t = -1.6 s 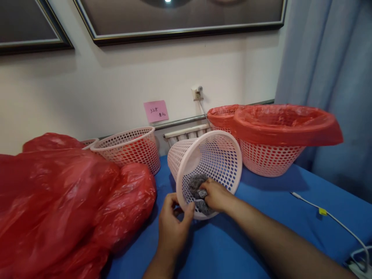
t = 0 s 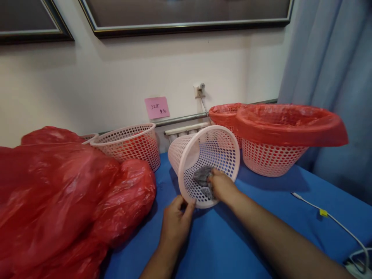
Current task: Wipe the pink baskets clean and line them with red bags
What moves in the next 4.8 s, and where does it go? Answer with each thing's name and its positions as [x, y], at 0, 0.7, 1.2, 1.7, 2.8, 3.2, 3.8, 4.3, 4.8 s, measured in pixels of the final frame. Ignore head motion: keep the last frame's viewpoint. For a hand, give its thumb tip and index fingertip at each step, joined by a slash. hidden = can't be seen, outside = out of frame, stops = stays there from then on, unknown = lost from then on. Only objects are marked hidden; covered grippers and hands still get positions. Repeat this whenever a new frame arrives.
pink perforated basket: [204, 165] [212, 171] [211, 165] [201, 170] [209, 174] [199, 186] [202, 186] [206, 182] [194, 185]
gray cleaning cloth: [203, 179] [201, 185] [197, 186] [194, 195] [206, 174] [190, 193] [201, 175] [190, 201] [209, 159]
left hand: [194, 199]/[195, 204] [185, 197]/[181, 188] [203, 205]/[206, 203] [180, 198]/[171, 182] [177, 194]/[172, 181] [162, 194]/[157, 182] [168, 198]/[165, 184] [169, 200]/[168, 184] [160, 199]/[160, 184]
right hand: [213, 186]/[203, 184] [210, 188]/[199, 179] [201, 195]/[191, 185] [206, 196]/[189, 191] [215, 180]/[207, 178] [202, 203]/[191, 201] [207, 191]/[203, 182] [200, 214]/[186, 200] [222, 166]/[214, 162]

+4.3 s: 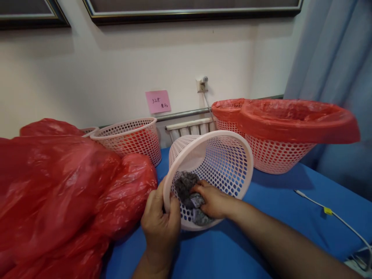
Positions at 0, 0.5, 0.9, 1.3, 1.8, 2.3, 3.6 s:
pink perforated basket: [208, 177] [196, 180] [197, 178] [212, 180] [212, 175] [209, 171] [210, 166]
gray cleaning cloth: [191, 196] [211, 154] [200, 178] [221, 155] [203, 196] [192, 212] [190, 200]
left hand: [171, 195]/[170, 179] [162, 194]/[161, 178] [166, 193]/[160, 180] [181, 197]/[181, 184] [177, 194]/[176, 180] [168, 192]/[169, 182] [170, 193]/[177, 181]
right hand: [201, 209]/[187, 196] [224, 161]/[216, 158] [210, 185]/[203, 174] [223, 152]/[222, 142] [213, 199]/[202, 196] [204, 224]/[191, 225] [195, 228]/[178, 225]

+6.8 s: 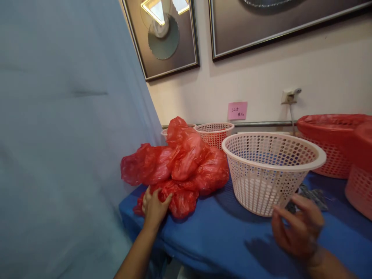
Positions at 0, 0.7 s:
left hand: [168, 192]/[161, 189] [171, 201]/[163, 192]
right hand: [274, 210]/[274, 207] [196, 214]/[188, 205]

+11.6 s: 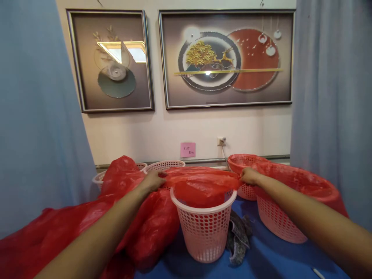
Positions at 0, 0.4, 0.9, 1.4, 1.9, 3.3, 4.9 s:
red plastic bag: [203, 184] [203, 184] [203, 185] [204, 187] [203, 189] [202, 195] hidden
left hand: [169, 172]/[166, 170] [193, 197]/[195, 183] [187, 195]/[197, 189] [189, 212]/[193, 212] [182, 212]/[187, 212] [186, 176]/[183, 175] unknown
right hand: [234, 173]/[236, 171] [233, 180]/[227, 173] [240, 185]/[234, 186] [243, 200]/[238, 200] [245, 200]/[241, 202] [219, 172]/[221, 170] unknown

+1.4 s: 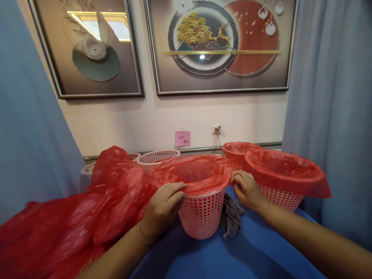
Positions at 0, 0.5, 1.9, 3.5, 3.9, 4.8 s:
red plastic bag: [198, 174] [197, 176] [196, 182] hidden [197, 180] [197, 177]
left hand: [183, 198]/[187, 198] [176, 199]/[181, 199] [180, 165]/[177, 164] unknown
right hand: [236, 185]/[231, 185] [237, 185]/[233, 187] [213, 160]/[215, 158] unknown

